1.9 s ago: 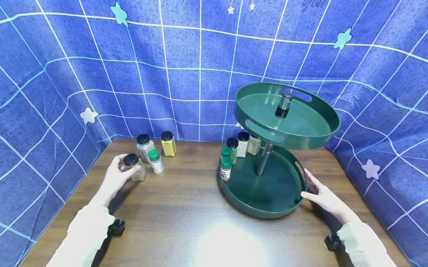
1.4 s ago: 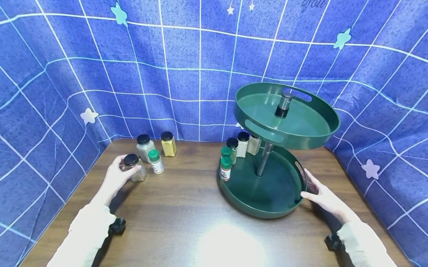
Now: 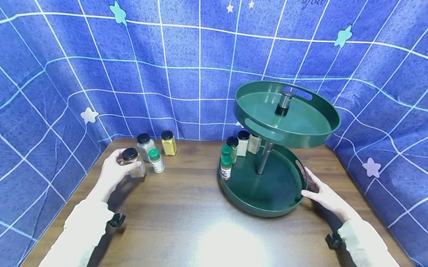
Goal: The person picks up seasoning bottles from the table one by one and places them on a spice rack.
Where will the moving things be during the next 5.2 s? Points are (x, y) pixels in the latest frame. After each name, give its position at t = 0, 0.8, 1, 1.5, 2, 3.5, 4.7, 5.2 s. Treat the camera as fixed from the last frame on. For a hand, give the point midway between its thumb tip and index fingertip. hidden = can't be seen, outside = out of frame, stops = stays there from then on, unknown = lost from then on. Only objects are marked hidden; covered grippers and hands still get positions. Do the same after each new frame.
black-capped jar of brown spice: (134, 162) (136, 154) (138, 152) (147, 151) (158, 152) (193, 151) (218, 159) (228, 164)
left hand: (131, 158) (133, 148) (135, 147) (145, 146) (156, 146) (192, 147) (219, 154) (228, 159)

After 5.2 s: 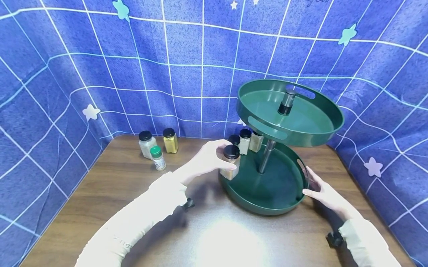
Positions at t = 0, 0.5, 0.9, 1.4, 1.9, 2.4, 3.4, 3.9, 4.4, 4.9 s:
black-capped jar of brown spice: (230, 162) (235, 167) (236, 170) (236, 171) (234, 175) stops
left hand: (230, 157) (234, 161) (235, 165) (236, 168) (235, 173) (234, 175) (234, 166) (225, 164) (218, 167) (217, 167)

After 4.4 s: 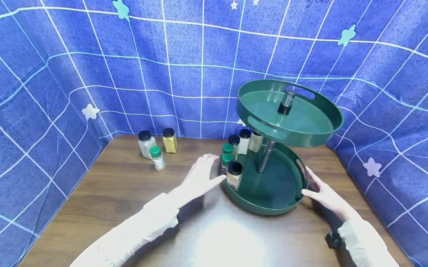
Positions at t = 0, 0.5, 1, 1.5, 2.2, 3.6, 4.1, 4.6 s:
left hand: (218, 167) (217, 167) (219, 172) (223, 179) (224, 182) (222, 178) unknown

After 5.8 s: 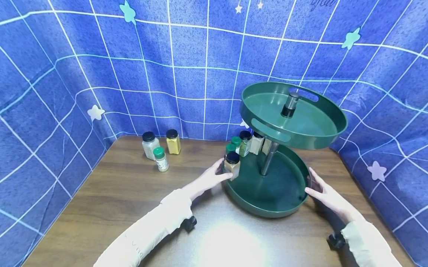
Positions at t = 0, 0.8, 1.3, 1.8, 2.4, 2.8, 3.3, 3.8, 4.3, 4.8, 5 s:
left hand: (223, 166) (223, 178) stops

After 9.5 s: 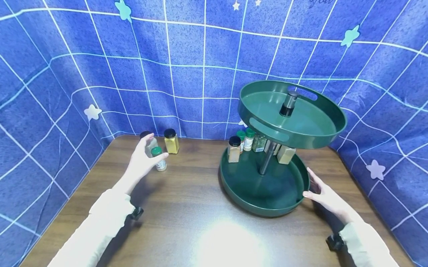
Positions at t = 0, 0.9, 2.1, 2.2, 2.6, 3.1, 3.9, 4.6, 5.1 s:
green-capped white seasoning bottle: (159, 159) (159, 159) (159, 159) (159, 159) (159, 159) (161, 159) (167, 154) (178, 150) (188, 146)
left hand: (155, 143) (150, 149) (154, 151) (154, 151) (155, 152) (157, 150) (164, 146) (175, 141) (185, 137)

